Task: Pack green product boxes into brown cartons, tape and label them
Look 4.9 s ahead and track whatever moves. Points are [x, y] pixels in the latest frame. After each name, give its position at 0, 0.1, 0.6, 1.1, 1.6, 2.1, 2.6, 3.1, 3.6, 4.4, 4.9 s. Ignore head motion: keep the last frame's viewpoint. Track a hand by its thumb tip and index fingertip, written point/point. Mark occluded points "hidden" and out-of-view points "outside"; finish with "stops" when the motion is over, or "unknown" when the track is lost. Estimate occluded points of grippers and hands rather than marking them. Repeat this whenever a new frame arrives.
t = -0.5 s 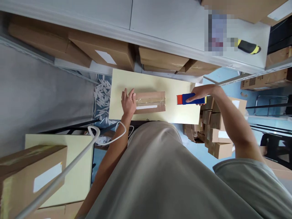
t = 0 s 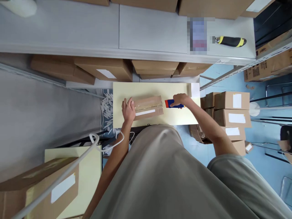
small brown carton: [146, 108] [147, 108] [147, 110] [141, 123] [141, 123] [141, 123] [144, 111] [142, 103] [144, 109] stops
orange and blue tape dispenser: [174, 103] [171, 105] [172, 103] [167, 94] [168, 85] [173, 104] [177, 110] [177, 110] [177, 109] [169, 128] [181, 139]
left hand: [133, 102]/[132, 98] [133, 102]/[132, 98] [141, 104]/[141, 95] [162, 101]/[166, 91] [163, 101]/[169, 87] [146, 109]/[143, 100] [137, 111]/[131, 111] [130, 114]/[129, 112] [136, 122]/[133, 119] [168, 129]/[168, 128] [176, 136]/[173, 134]
right hand: [170, 108]/[176, 106] [169, 108]/[172, 105] [169, 104]/[172, 105] [166, 98]/[167, 99] [166, 92]/[167, 89] [171, 107]/[171, 107] [155, 107]/[161, 103] [157, 108]/[157, 109] [170, 112]/[171, 108] [169, 126]/[167, 124] [180, 137]/[179, 133]

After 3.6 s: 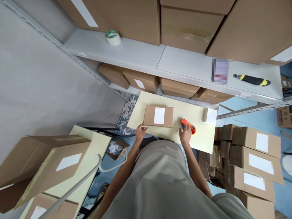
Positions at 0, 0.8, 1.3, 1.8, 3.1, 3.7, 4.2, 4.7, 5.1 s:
small brown carton: [158, 116] [158, 116] [158, 116] [158, 116] [158, 116] [156, 115] [160, 114] [163, 115] [164, 115]
orange and blue tape dispenser: [188, 127] [176, 139] [185, 156] [188, 165] [183, 133] [181, 132] [175, 137] [200, 133] [190, 115]
left hand: [147, 127]/[146, 124] [174, 142]/[174, 141] [180, 153]/[178, 150] [179, 156]/[178, 154] [158, 128]/[158, 129] [160, 120]/[152, 121] [160, 121]/[151, 116] [162, 122]/[154, 117] [162, 123]/[155, 117]
right hand: [181, 128]/[182, 125] [176, 139]/[174, 137] [184, 155]/[184, 152] [190, 165]/[188, 160] [182, 134]/[185, 129] [181, 135]/[184, 131] [171, 142]/[173, 138] [193, 136]/[196, 135] [185, 115]/[187, 115]

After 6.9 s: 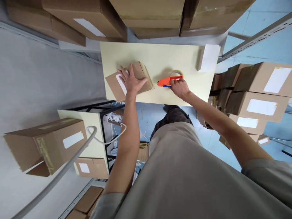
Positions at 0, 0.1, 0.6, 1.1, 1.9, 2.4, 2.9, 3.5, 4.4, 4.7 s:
small brown carton: [129, 82] [129, 82] [126, 84] [127, 84] [121, 87] [106, 87] [106, 87] [116, 84] [128, 85] [131, 85]
orange and blue tape dispenser: [170, 80] [166, 79] [156, 92] [176, 84] [158, 67] outside outside outside stops
left hand: [145, 81]/[130, 64] [145, 83]/[131, 65] [149, 93]/[145, 80] [149, 93]/[147, 82] [145, 93]/[145, 83] [130, 4]/outside outside [139, 82]/[131, 74] [124, 66]/[114, 61] [125, 60]/[123, 64]
right hand: [169, 86]/[171, 80] [165, 85]/[167, 79] [158, 96]/[156, 93] [173, 91]/[176, 84] [156, 72]/[162, 71] outside outside [153, 61]/[152, 49] unknown

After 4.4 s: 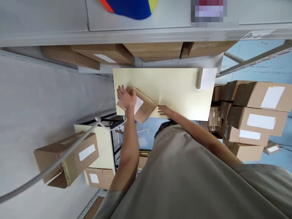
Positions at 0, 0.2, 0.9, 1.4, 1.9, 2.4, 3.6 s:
small brown carton: [138, 106] [140, 106] [172, 107] [172, 109] [172, 97] stops
left hand: [134, 90]/[126, 86] [136, 86]/[133, 88] [162, 111]/[158, 110] [165, 112]/[164, 105] [160, 110]/[157, 101] [170, 100]/[172, 89] [196, 98]/[203, 91]

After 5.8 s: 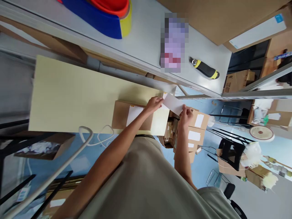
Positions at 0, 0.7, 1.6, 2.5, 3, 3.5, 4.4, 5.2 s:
white shipping label: [173, 104] [151, 134] [147, 147] [138, 153] [139, 137] [143, 132] [132, 138] [133, 137]
label backing paper: hidden hidden hidden [135, 154] [60, 123] outside hidden hidden
right hand: [186, 105]/[183, 110] [164, 127]/[164, 130] [154, 137]/[157, 136] [139, 153]/[139, 154] [149, 139]/[150, 140] [151, 134]/[151, 134] [139, 145]/[138, 143] [139, 138]/[138, 139]

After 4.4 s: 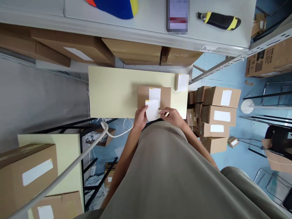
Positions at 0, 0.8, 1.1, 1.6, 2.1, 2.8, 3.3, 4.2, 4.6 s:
white shipping label: [152, 110] [154, 110] [152, 110] [155, 98] [154, 98] [154, 98] [154, 98] [154, 97] [153, 95]
left hand: [149, 105]/[146, 108] [151, 108]/[148, 105] [148, 110]/[147, 111] [149, 98]/[150, 99] [148, 96]/[149, 98] [148, 97]/[150, 99] [149, 97]/[151, 99] [148, 97]/[148, 99] [146, 101]/[148, 100]
right hand: [160, 117]/[158, 115] [159, 111]/[158, 112] [159, 113]/[158, 115] [160, 97]/[160, 99] [160, 96]/[159, 99] [160, 97]/[159, 99] [160, 97]/[160, 96] [150, 105]/[149, 95] [149, 99]/[147, 90]

